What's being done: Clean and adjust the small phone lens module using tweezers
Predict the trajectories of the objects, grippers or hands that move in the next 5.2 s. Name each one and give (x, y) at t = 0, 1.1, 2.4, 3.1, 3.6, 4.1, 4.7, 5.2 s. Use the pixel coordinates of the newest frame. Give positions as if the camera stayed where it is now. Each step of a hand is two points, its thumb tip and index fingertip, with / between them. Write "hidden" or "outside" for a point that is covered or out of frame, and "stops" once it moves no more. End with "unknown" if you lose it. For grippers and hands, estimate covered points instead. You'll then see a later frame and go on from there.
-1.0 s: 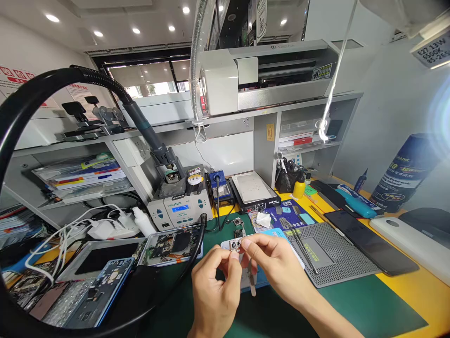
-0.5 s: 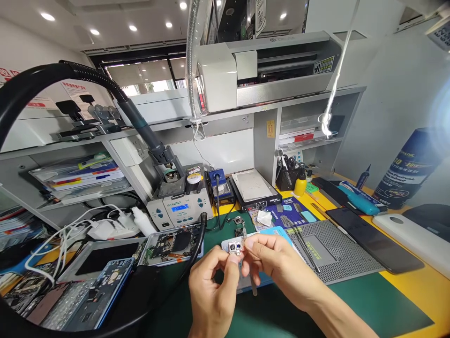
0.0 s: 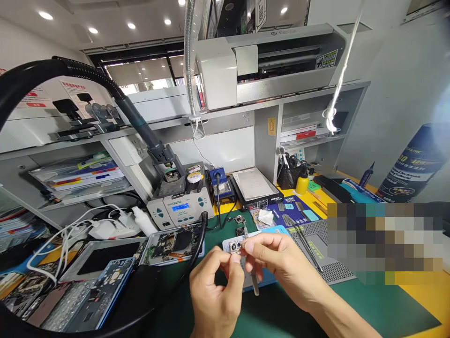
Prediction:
small phone lens module: (236, 247) (237, 247) (248, 254) (246, 252) (245, 252) (242, 248) stops
left hand: (235, 257)/(240, 276) (236, 256)/(239, 276) (242, 264)/(250, 281) (245, 260)/(251, 283) (243, 261)/(249, 280) (241, 255)/(245, 275) (240, 253)/(241, 274) (239, 257)/(244, 277)
right hand: (245, 242)/(240, 257) (247, 250)/(244, 247) (250, 260)/(247, 250) (247, 261)/(239, 243) (244, 259)/(241, 251) (246, 253)/(246, 242) (242, 243)/(240, 245) (242, 246)/(240, 243)

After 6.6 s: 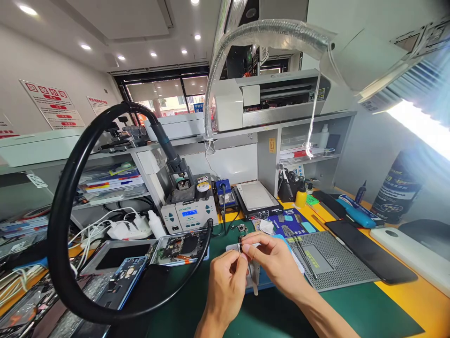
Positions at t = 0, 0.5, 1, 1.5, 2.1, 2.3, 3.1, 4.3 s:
right hand: (244, 246)/(242, 249) (251, 235)/(247, 244) (248, 245)/(246, 245) (250, 239)/(246, 244) (246, 244)/(243, 246) (248, 240)/(245, 244) (248, 240)/(245, 242) (244, 246)/(242, 252)

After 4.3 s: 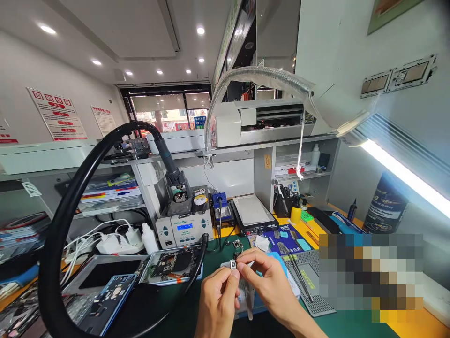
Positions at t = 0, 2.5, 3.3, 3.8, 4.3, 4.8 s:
small phone lens module: (233, 265) (238, 264) (228, 257) (233, 259) (236, 262) (258, 273)
white cleaning cloth: (262, 243) (262, 243) (262, 243) (262, 243) (258, 246) (294, 254)
left hand: (238, 270)/(238, 296) (234, 267)/(240, 291) (233, 262)/(234, 285) (236, 266)/(239, 289) (237, 267)/(236, 294) (263, 280)/(266, 295)
right hand: (238, 263)/(236, 270) (271, 172)/(275, 172) (301, 223)/(309, 243) (280, 241)/(281, 250) (268, 242)/(267, 243) (302, 248)/(299, 250)

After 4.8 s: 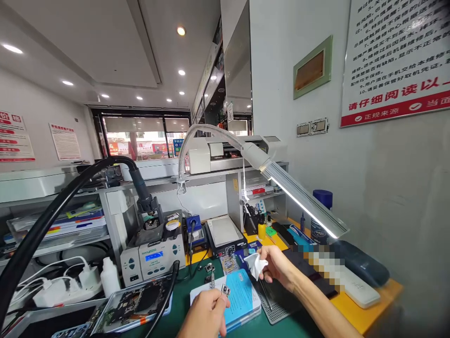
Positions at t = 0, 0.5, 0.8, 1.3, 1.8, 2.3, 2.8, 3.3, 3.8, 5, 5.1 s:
small phone lens module: (226, 291) (231, 296) (234, 298) stops
white cleaning cloth: (256, 266) (263, 292) (262, 293) (232, 281) (201, 271) (193, 268) (192, 265) (196, 266) stops
silver metal tweezers: (213, 282) (213, 282) (213, 282) (213, 282) (213, 282) (212, 308) (216, 294) (208, 302) (206, 308) (200, 310) (199, 310)
left hand: (228, 295)/(231, 310) (241, 300)/(237, 316) (241, 277)/(237, 286) (226, 268)/(225, 276) (196, 262)/(199, 261) (188, 259)/(189, 262) (183, 260)/(186, 259) (185, 260)/(191, 256) stops
right hand: (261, 259)/(258, 261) (269, 278)/(263, 288) (267, 281)/(260, 292) (250, 272)/(252, 282) (254, 277)/(264, 280) (210, 285)/(217, 291) (211, 276)/(221, 279) (206, 290)/(216, 287) (206, 299)/(212, 295) (199, 302)/(207, 302) (197, 301)/(207, 304)

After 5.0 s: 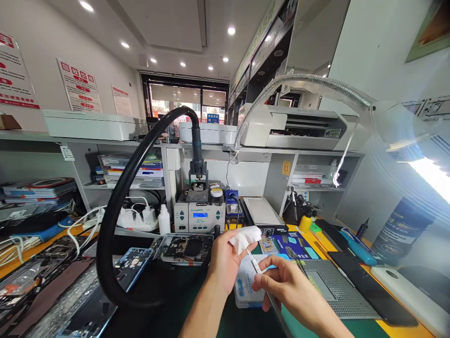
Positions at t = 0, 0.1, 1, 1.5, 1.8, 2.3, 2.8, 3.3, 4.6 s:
white cleaning cloth: (246, 238) (246, 239) (257, 248) (264, 256) (258, 251) (254, 256) (253, 267) (254, 271) (271, 269)
silver metal tweezers: (264, 283) (264, 283) (284, 286) (289, 292) (297, 296) (303, 301) (297, 279) (294, 279) (294, 273)
left hand: (238, 230)/(243, 228) (238, 231)/(242, 228) (257, 245)/(253, 233) (259, 246)/(263, 248) (251, 235)/(252, 241) (249, 231)/(250, 237) (262, 240)/(261, 246) (265, 244)/(265, 252) (274, 255)/(281, 257)
right hand: (255, 272)/(260, 275) (254, 271)/(260, 277) (271, 258)/(273, 269) (274, 263)/(279, 274) (278, 263)/(282, 276) (282, 266)/(285, 280) (283, 269)/(282, 274) (285, 278)/(289, 289) (285, 270)/(281, 271)

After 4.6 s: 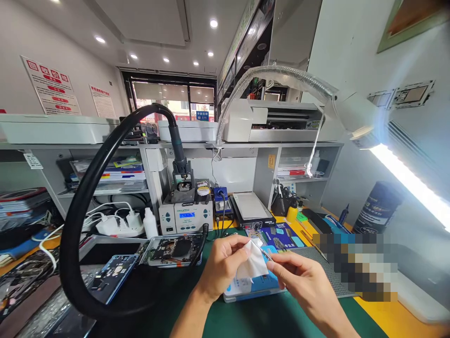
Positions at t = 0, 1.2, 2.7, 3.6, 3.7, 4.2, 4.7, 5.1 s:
silver metal tweezers: (274, 264) (276, 277) (277, 269) (270, 266) (269, 266) (271, 263) (262, 266) (269, 277)
left hand: (254, 248)/(262, 250) (260, 251)/(261, 259) (259, 247)/(262, 253) (256, 240)/(259, 257) (256, 240)/(260, 255) (253, 242)/(260, 254) (253, 239)/(258, 241) (258, 240)/(263, 254)
right hand: (266, 261)/(264, 263) (270, 255)/(277, 294) (265, 265)/(265, 266) (264, 266)/(259, 264) (264, 266)/(260, 261) (267, 267)/(264, 261) (259, 263)/(255, 257) (267, 262)/(266, 288)

